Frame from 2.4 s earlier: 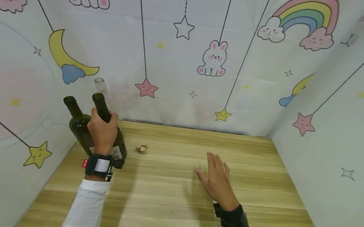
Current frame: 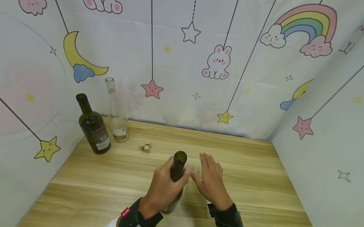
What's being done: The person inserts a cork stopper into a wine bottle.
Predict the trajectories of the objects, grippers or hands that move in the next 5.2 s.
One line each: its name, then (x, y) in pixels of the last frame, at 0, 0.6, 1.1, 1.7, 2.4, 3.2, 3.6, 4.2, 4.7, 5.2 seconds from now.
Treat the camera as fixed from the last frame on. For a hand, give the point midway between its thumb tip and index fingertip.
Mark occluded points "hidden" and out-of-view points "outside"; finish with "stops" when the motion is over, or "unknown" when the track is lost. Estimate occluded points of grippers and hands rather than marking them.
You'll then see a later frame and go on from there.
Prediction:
cork stopper: (146, 149) (146, 149) (146, 149) (146, 149) (146, 145) (156, 138) (178, 134) (186, 146) (184, 149) (184, 150)
left hand: (184, 168) (184, 169) (164, 156) (138, 146) (136, 147) (139, 149) (142, 150) (145, 151) stops
right hand: (192, 161) (188, 160) (165, 149) (148, 145) (144, 144) (155, 137) (178, 134) (189, 144) (184, 147) (183, 148)

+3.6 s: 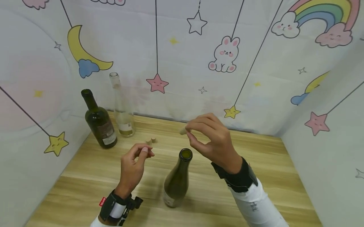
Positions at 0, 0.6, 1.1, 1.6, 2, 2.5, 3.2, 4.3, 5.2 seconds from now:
cork stopper: (184, 131) (194, 143) (191, 147) (190, 148) (188, 152) stops
left hand: (147, 147) (151, 147) (151, 148) (151, 148) (152, 150) (152, 150) (179, 160) (188, 173) (188, 174)
right hand: (183, 130) (195, 141) (190, 144) (190, 145) (187, 149) (186, 151) (178, 140) (178, 157) (173, 163)

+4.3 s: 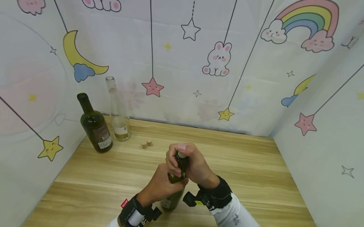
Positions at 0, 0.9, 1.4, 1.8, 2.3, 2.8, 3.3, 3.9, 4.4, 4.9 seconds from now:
tapered green wine bottle: (175, 183) (176, 183) (176, 182) (177, 180) (181, 180) (244, 157) (288, 145) (297, 144) stops
cork stopper: (182, 153) (183, 152) (183, 152) (183, 151) (190, 151) (271, 127) (325, 114) (333, 114) (329, 116) (331, 117)
left hand: (184, 173) (184, 174) (182, 174) (183, 175) (184, 171) (176, 163) (173, 163) (172, 166) stops
right hand: (174, 156) (170, 163) (166, 162) (166, 162) (174, 160) (245, 133) (295, 117) (305, 115) (305, 116) (303, 118)

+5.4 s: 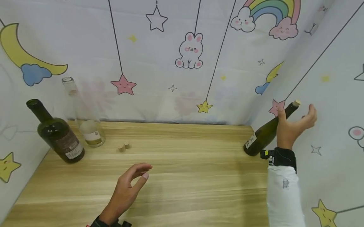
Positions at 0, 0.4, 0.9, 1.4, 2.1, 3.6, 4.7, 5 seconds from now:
broad-shouldered dark green wine bottle: (58, 135) (58, 135) (58, 135) (58, 135) (58, 135) (68, 140) (146, 177) (149, 180)
left hand: (147, 168) (145, 167) (129, 162) (109, 158) (36, 128) (66, 127) (149, 168) (152, 171)
right hand: (291, 105) (242, 114) (183, 141) (164, 150) (167, 152) (176, 155) unknown

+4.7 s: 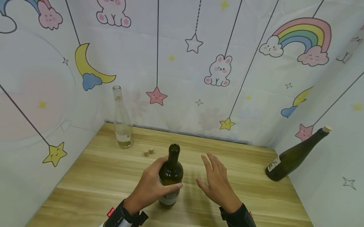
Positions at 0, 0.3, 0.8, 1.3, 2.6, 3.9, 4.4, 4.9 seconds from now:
broad-shouldered dark green wine bottle: (171, 177) (172, 181) (175, 184) (175, 186) (177, 184) stops
cork stopper: (151, 151) (151, 151) (151, 151) (151, 151) (151, 151) (170, 135) (184, 141) (184, 149)
left hand: (175, 169) (177, 172) (179, 176) (180, 179) (156, 168) (158, 170) stops

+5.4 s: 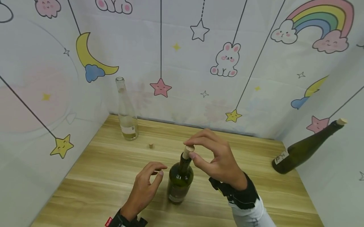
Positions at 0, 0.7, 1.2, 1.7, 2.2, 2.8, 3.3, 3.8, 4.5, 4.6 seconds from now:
left hand: (163, 168) (164, 169) (165, 164) (180, 163) (186, 169) stops
right hand: (185, 147) (184, 149) (184, 145) (179, 142) (183, 153) (180, 155) (179, 156) (180, 154) (178, 157) (174, 158)

